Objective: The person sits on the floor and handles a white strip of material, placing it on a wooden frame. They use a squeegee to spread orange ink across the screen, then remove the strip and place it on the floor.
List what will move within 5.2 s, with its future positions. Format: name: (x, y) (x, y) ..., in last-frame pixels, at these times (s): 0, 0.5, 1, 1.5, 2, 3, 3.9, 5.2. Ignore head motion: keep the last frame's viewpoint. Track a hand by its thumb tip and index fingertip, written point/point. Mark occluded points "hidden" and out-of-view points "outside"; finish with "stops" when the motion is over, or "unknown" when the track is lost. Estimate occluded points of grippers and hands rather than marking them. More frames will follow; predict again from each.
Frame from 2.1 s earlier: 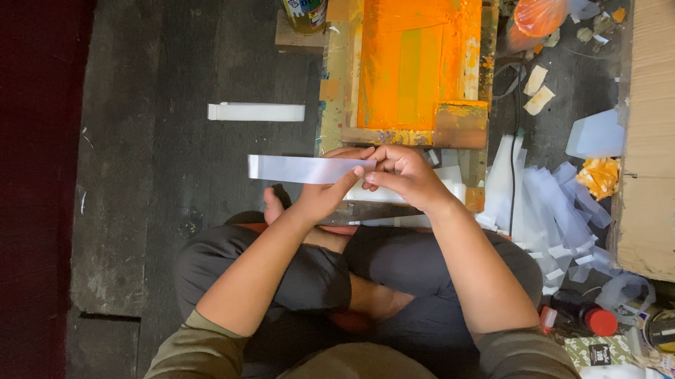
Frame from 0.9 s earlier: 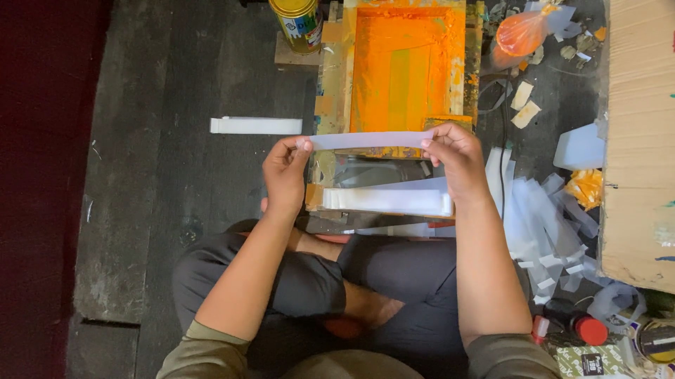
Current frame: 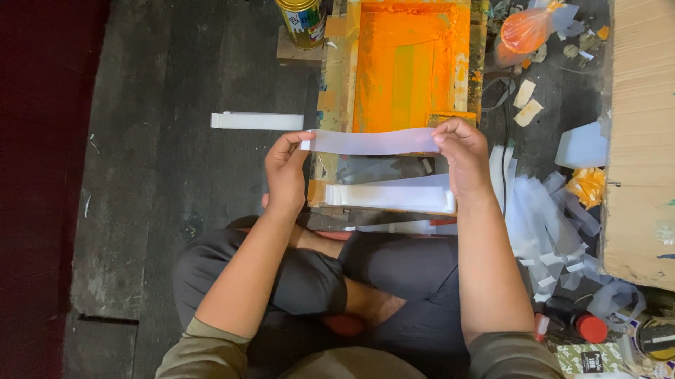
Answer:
translucent white strip: (371, 142) (379, 137) (389, 140) (413, 162) (423, 165) (393, 165) (357, 152) (347, 143)
left hand: (310, 141)/(314, 137) (317, 145)/(316, 128) (323, 150)/(320, 136) (352, 171)/(356, 152) (359, 187)/(367, 166) (351, 165)/(344, 153) (310, 139)/(297, 139) (298, 135)/(280, 133)
right hand: (437, 139)/(435, 133) (432, 136)/(444, 118) (423, 145)/(412, 118) (386, 169)/(375, 146) (381, 177)/(368, 158) (384, 171)/(374, 150) (392, 162)/(383, 141) (405, 152)/(399, 129)

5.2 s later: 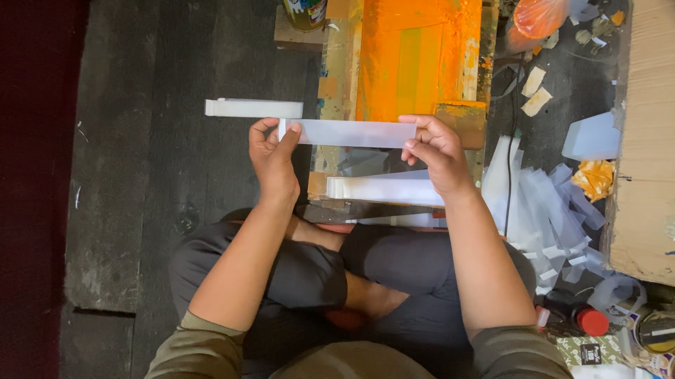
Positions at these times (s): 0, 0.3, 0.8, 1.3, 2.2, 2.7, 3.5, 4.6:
translucent white strip: (348, 133) (348, 131) (347, 129) (349, 128) (347, 123) (326, 143) (312, 185) (338, 174)
left hand: (296, 124)/(277, 121) (297, 124)/(277, 118) (296, 124)/(275, 113) (296, 125)/(279, 111) (278, 125)/(295, 106) (317, 141)/(328, 120) (366, 179)/(367, 152) (352, 165)/(370, 155)
right hand: (409, 142)/(402, 118) (408, 137)/(405, 123) (407, 134)/(405, 136) (408, 133)/(408, 133) (411, 133)/(415, 124) (391, 147)/(395, 137) (362, 183)/(360, 173) (394, 154)/(392, 142)

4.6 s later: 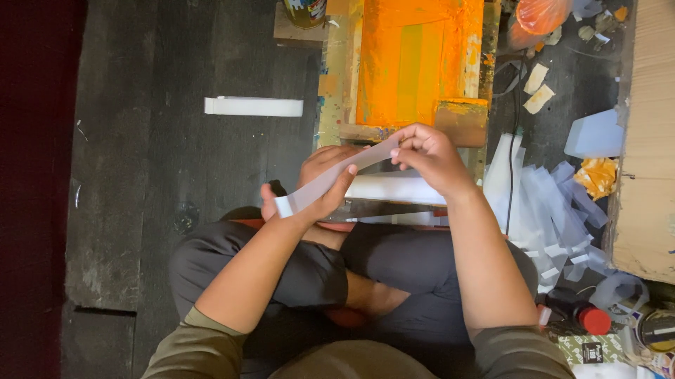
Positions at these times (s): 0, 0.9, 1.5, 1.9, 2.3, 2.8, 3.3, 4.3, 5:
translucent white strip: (337, 173) (377, 149) (394, 138) (396, 137) (396, 136) (389, 114) (316, 117) (196, 89) (227, 83)
left hand: (352, 163)/(370, 153) (351, 160)/(362, 158) (350, 159)/(364, 158) (350, 160)/(364, 157) (350, 158)/(363, 153) (340, 144)/(345, 140) (260, 114)/(255, 109) (145, 121)/(137, 108) (227, 136)/(224, 118)
right hand: (394, 153)/(392, 141) (430, 131)/(432, 122) (450, 123)/(453, 114) (454, 119)/(458, 110) (455, 119)/(458, 110) (449, 118)/(452, 112) (381, 152)/(379, 152) (274, 70)/(273, 63) (236, 39)/(228, 29)

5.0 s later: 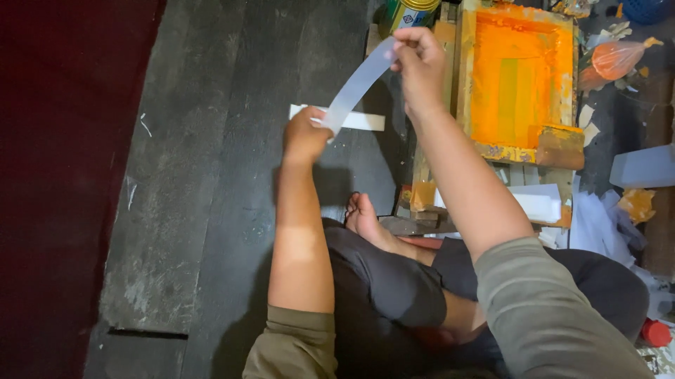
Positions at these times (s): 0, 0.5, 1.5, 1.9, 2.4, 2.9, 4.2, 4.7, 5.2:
translucent white strip: (356, 85) (336, 88) (324, 89) (357, 99) (349, 102) (344, 115) (369, 122) stops
stack of white strips: (504, 204) (504, 204) (504, 204) (504, 204) (504, 204) (504, 204) (504, 204) (504, 204) (477, 200)
left hand: (326, 137)/(324, 120) (345, 105)/(342, 93) (328, 87)/(322, 82) (352, 123)/(349, 105) (313, 103)/(292, 95) (309, 106)/(305, 105) (357, 104)/(322, 68) (456, 227)/(470, 175) (458, 221)/(469, 172)
right hand: (397, 46)/(395, 35) (321, 47)/(316, 29) (346, 109)/(337, 100) (362, 62)/(360, 62) (386, 93)/(381, 79) (387, 114)/(382, 113) (419, 153)/(415, 128) (532, 209)/(555, 172) (491, 219)/(489, 183)

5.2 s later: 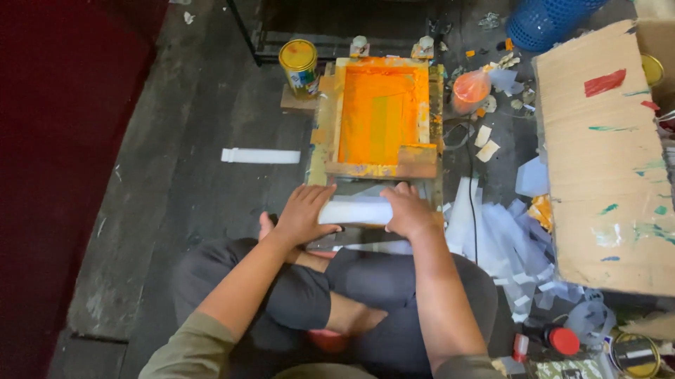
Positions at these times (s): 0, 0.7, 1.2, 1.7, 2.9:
left hand: (337, 231)/(335, 185) (341, 221)/(339, 197) (340, 217)/(338, 199) (339, 220)/(335, 196) (336, 223)/(328, 194)
right hand: (390, 232)/(385, 199) (385, 223)/(380, 200) (379, 224)/(380, 197) (383, 221)/(380, 202) (387, 222)/(396, 194)

